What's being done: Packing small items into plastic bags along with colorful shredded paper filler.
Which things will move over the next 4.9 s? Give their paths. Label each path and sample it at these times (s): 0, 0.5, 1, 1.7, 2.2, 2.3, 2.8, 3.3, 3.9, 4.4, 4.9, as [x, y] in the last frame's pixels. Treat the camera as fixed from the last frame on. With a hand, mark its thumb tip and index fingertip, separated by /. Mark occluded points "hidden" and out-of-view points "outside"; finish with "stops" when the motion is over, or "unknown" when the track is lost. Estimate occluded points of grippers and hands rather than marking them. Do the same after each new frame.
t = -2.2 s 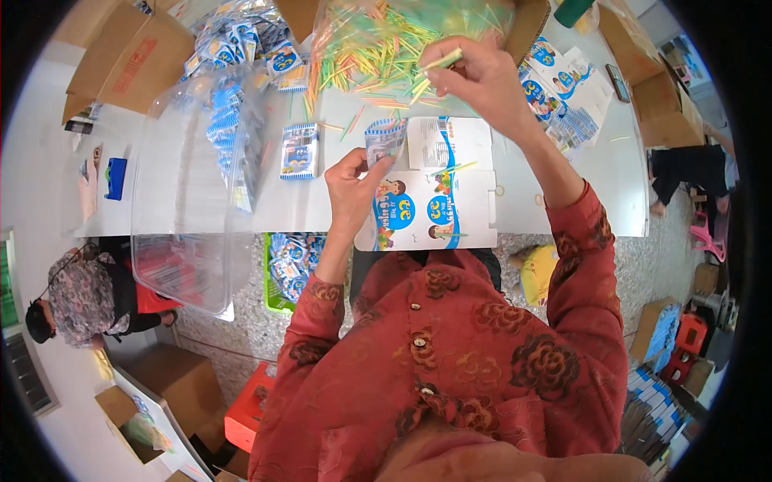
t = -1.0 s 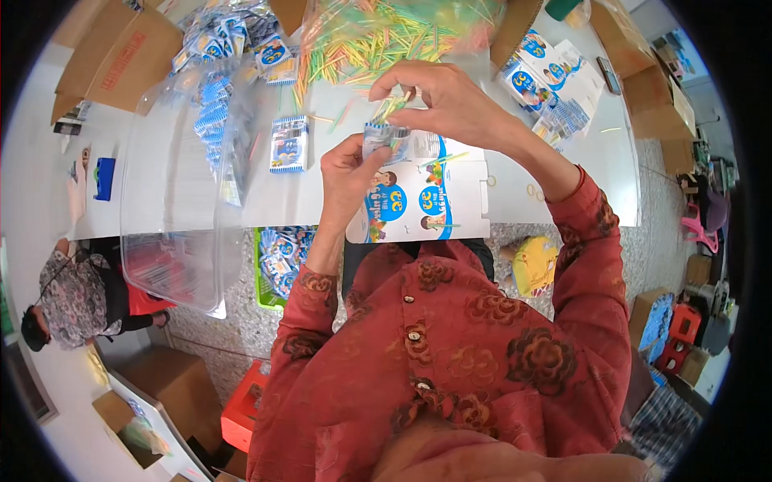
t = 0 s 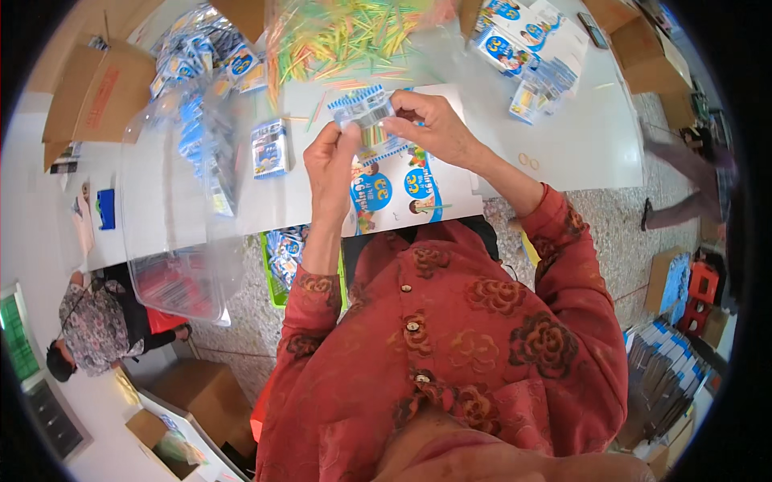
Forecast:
blue-striped plastic packet: [368, 122] [442, 144] [517, 108] [514, 117] [520, 112] [520, 114] hidden hidden hidden hidden hidden
bunch of colorful sticks: [373, 135] [443, 155] [514, 112] hidden hidden hidden hidden hidden hidden hidden hidden
stack of filled blue-striped packets: [543, 89] [543, 89] [543, 89] [549, 96] [546, 92] [546, 93] [540, 103] [541, 112] [247, 73] [183, 216] [193, 199]
left hand: [348, 128]/[359, 126] [404, 158]/[403, 151] [459, 122]/[456, 105] [511, 120]/[503, 102] [514, 118]/[507, 103] [515, 120]/[507, 104] [525, 124]/[510, 95] [522, 133]/[518, 97] [311, 105]/[288, 65] [216, 208]/[209, 193] [229, 200]/[220, 185]
right hand: [383, 130]/[388, 126] [451, 144]/[447, 129] [522, 102]/[527, 94] [554, 89]/[568, 80] [550, 73]/[552, 70] [549, 76]/[549, 75] [528, 126]/[534, 93] [528, 124]/[530, 102] [484, 98]/[484, 59] [472, 123]/[463, 113] [461, 144]/[453, 136]

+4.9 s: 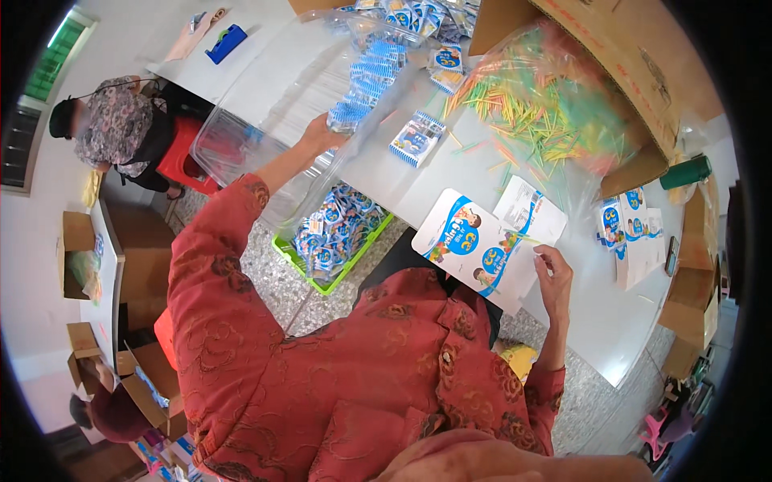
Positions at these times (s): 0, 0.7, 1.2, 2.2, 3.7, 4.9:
stack of filled blue-striped packets: [350, 114] [358, 100] [367, 111] stops
blue-striped plastic packet: [417, 139] [417, 139] [417, 139] [421, 133] [466, 173] [485, 213]
left hand: [348, 140]/[349, 122] [355, 129]/[348, 100] [342, 95]/[346, 92] [424, 153]/[407, 120] [450, 165]/[445, 164] [474, 220]/[466, 217]
right hand: [538, 260]/[538, 251] [526, 262]/[527, 254] [521, 265]/[522, 257] [522, 252]/[523, 241] [520, 194]/[525, 178] [501, 229]/[506, 220]

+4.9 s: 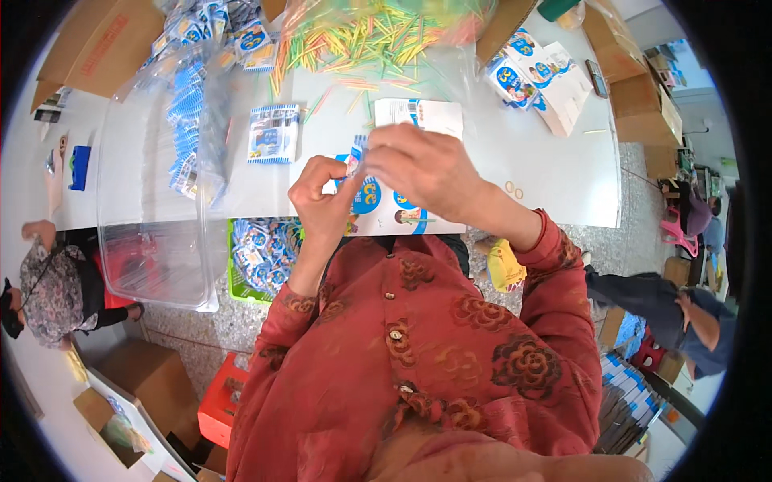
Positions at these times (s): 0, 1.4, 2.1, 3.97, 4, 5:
blue-striped plastic packet: [356, 163] [327, 162] [333, 160] [379, 125] [379, 124] [383, 109]
bunch of mostly yellow sticks: hidden hidden [367, 32] [400, 64] [400, 63] [409, 65]
left hand: [357, 172]/[346, 176] [326, 170]/[318, 179] [332, 167]/[325, 177] [379, 133]/[366, 133] [378, 133]/[365, 133] [380, 117]/[374, 120]
right hand: [382, 168]/[378, 157] [357, 51]/[347, 49] [363, 41]/[367, 41] [388, 63]/[388, 69] [389, 63]/[389, 68] [399, 80]/[393, 73]

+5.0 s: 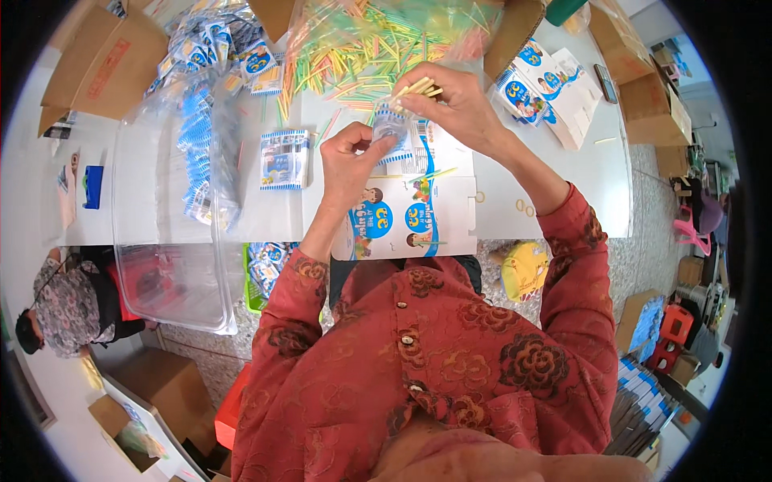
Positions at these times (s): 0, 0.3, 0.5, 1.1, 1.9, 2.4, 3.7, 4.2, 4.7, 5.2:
blue-striped plastic packet: [392, 133] [388, 134] [392, 135] [386, 121] [386, 161] [380, 190] [365, 192] [334, 188] [333, 183] [354, 178]
bunch of mostly yellow sticks: [415, 90] [421, 90] [419, 89] [388, 111] [388, 171] [384, 201] hidden hidden hidden hidden
left hand: [389, 143]/[383, 146] [389, 140]/[385, 146] [392, 142]/[387, 146] [386, 133]/[378, 137] [369, 169]/[367, 168] [373, 200]/[370, 199] [364, 208]/[356, 210] [339, 206]/[331, 212] [340, 201]/[332, 207] [351, 192]/[339, 201]
right hand: [405, 107]/[399, 99] [411, 98]/[405, 87] [409, 100]/[402, 92] [391, 91]/[374, 85] [400, 147]/[399, 141] [393, 193]/[395, 181] [388, 147]/[382, 136] [368, 98]/[366, 90] [358, 108]/[352, 104] [391, 94]/[403, 95]

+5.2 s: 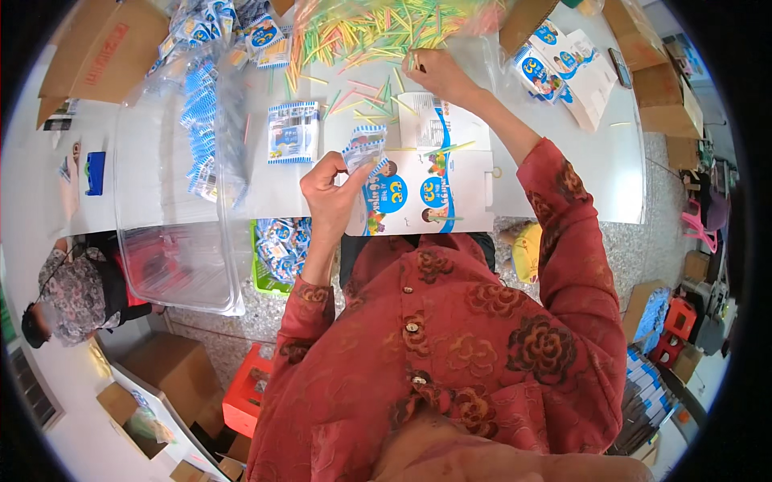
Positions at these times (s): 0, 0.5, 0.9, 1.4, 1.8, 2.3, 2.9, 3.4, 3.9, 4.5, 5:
blue-striped plastic packet: [365, 151] [393, 138] [387, 121] [381, 127] [319, 125] [330, 133] [338, 134] [369, 124] [373, 100] [377, 89] [387, 102]
small bunch of green and yellow sticks: [414, 61] [413, 87] [393, 101] hidden hidden hidden hidden hidden hidden hidden hidden
left hand: [363, 166]/[350, 175] [389, 150]/[380, 152] [384, 137]/[374, 143] [380, 135]/[368, 139] [330, 139]/[323, 136] [335, 148]/[329, 147] [343, 149]/[336, 155] [370, 141]/[360, 147] [373, 119]/[364, 123] [381, 106]/[380, 99] [367, 103]/[370, 100]
right hand: [402, 66]/[415, 68] [401, 108]/[397, 98] [382, 75]/[369, 84] [350, 85]/[337, 73] [393, 111]/[380, 77] [371, 101]/[359, 87] [381, 70]/[378, 66] [383, 65]/[374, 63] [374, 61]/[368, 54] [374, 52]/[349, 45] [393, 76]/[389, 64]

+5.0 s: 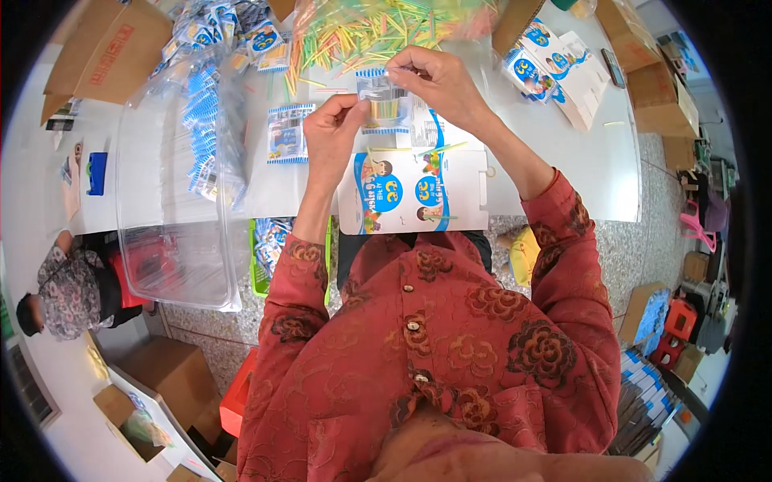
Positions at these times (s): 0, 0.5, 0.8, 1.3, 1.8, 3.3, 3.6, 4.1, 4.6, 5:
blue-striped plastic packet: [384, 101] [407, 114] [510, 105] [572, 107] [564, 107] stops
blue-striped plastic packet: [288, 133] [288, 133] [288, 133] [288, 133] [297, 133] [299, 163] [303, 157] [326, 149] [336, 147] [336, 149]
left hand: [364, 104]/[367, 101] [387, 133]/[381, 125] [328, 133]/[325, 123] [288, 133]/[261, 127] [285, 134]/[274, 129] [301, 157]/[299, 160] [308, 157]/[306, 160] [327, 153]/[324, 156] [337, 154]/[334, 156] [338, 156]/[335, 153]
right hand: [390, 78]/[386, 67] [402, 120]/[397, 104] [504, 107]/[507, 95] [573, 105]/[573, 99] [562, 95]/[569, 79] [369, 165]/[377, 155] [379, 138]/[380, 136] [404, 61]/[397, 52] [415, 53]/[407, 46] [412, 51]/[410, 45]

